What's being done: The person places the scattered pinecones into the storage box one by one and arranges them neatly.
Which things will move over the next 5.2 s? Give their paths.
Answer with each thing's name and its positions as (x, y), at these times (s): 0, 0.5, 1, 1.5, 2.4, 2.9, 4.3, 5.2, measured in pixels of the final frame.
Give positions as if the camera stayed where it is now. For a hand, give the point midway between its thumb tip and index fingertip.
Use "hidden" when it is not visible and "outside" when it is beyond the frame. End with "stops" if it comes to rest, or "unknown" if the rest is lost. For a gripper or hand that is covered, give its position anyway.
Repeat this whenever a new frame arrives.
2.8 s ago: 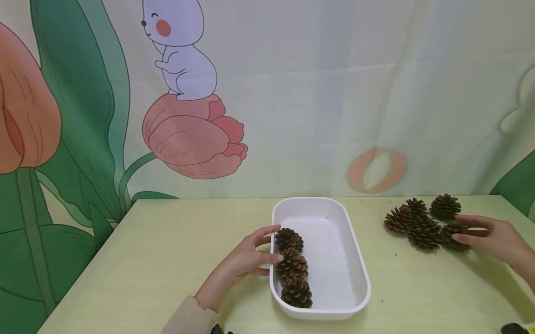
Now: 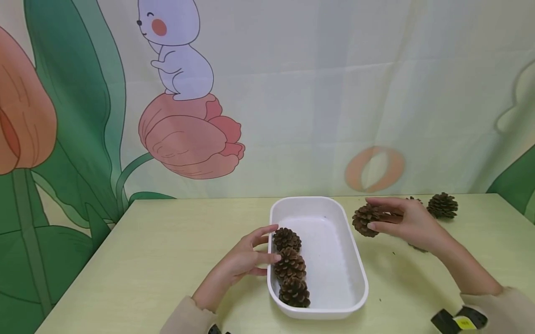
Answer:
brown pinecone: (368, 220) (346, 216) (329, 213) (314, 215) (298, 224) (291, 222) stops
right hand: (360, 208) (340, 206) (324, 205) (308, 207) (298, 215) (295, 217) (345, 206) (398, 209)

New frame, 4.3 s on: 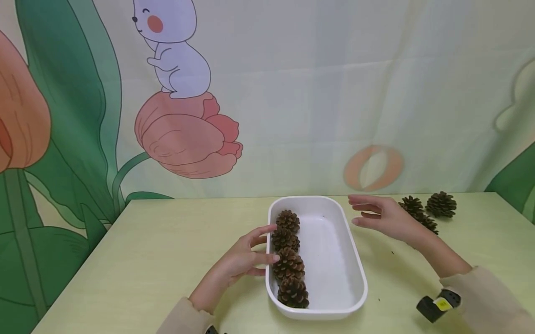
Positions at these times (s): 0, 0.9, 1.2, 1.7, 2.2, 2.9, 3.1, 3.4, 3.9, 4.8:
large brown pinecone: (425, 225) (425, 225) (425, 225) (425, 225) (425, 225) (420, 233) (424, 234) (429, 233) (420, 235) (382, 239)
right hand: (343, 205) (397, 208) (408, 210) (415, 212) (412, 215) (406, 216) (409, 217) (414, 216) (407, 219) (369, 226)

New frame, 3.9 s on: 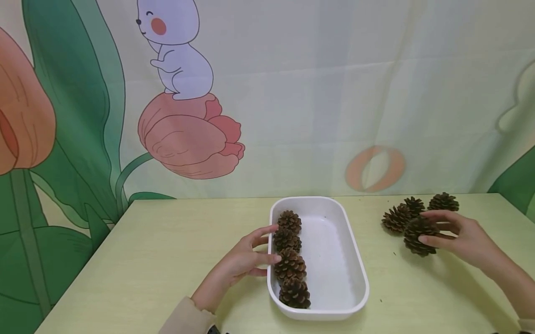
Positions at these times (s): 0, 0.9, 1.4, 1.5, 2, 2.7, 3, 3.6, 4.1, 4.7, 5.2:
large brown pinecone: (421, 236) (381, 239) (350, 255) (347, 256) (337, 265) (331, 283) (331, 289) (330, 292) (335, 293) (329, 293) (326, 292)
right hand: (408, 219) (370, 226) (341, 240) (338, 243) (326, 253) (322, 269) (320, 276) (319, 281) (328, 280) (323, 278) (322, 271)

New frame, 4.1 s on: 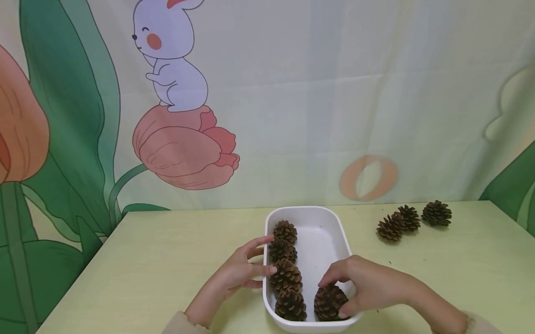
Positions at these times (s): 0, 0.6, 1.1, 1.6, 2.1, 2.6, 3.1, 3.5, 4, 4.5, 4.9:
right hand: (324, 291) (319, 289) (318, 281) (331, 258) (362, 232) (380, 219) (390, 212) (386, 212) (382, 215) (379, 217) (378, 219)

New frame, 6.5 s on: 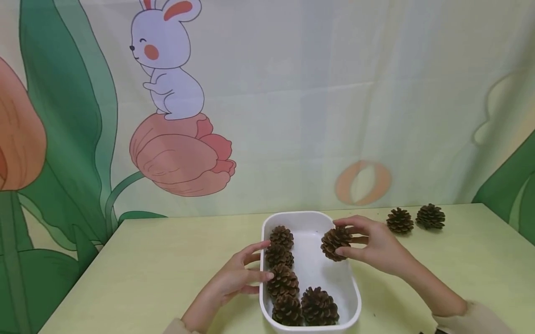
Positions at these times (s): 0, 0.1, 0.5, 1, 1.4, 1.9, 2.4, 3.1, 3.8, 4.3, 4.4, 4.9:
brown pinecone: (337, 244) (333, 246) (324, 253) (320, 262) (317, 265) (315, 271) (316, 276) stops
right hand: (329, 232) (326, 234) (318, 241) (312, 250) (309, 251) (307, 256) (308, 262) (307, 261) (325, 240) (348, 227) (351, 226) (370, 216)

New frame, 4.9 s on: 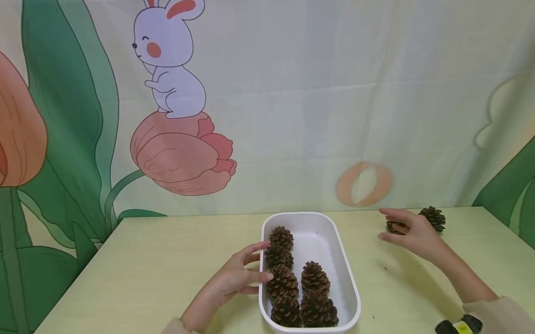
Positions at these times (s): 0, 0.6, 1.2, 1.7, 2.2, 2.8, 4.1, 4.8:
brown pinecone: (397, 224) (397, 224) (397, 224) (401, 221) (401, 221) (393, 219) (357, 220) (335, 230)
right hand: (370, 218) (387, 210) (386, 209) (385, 209) (388, 210) (380, 208) (347, 211) (327, 221)

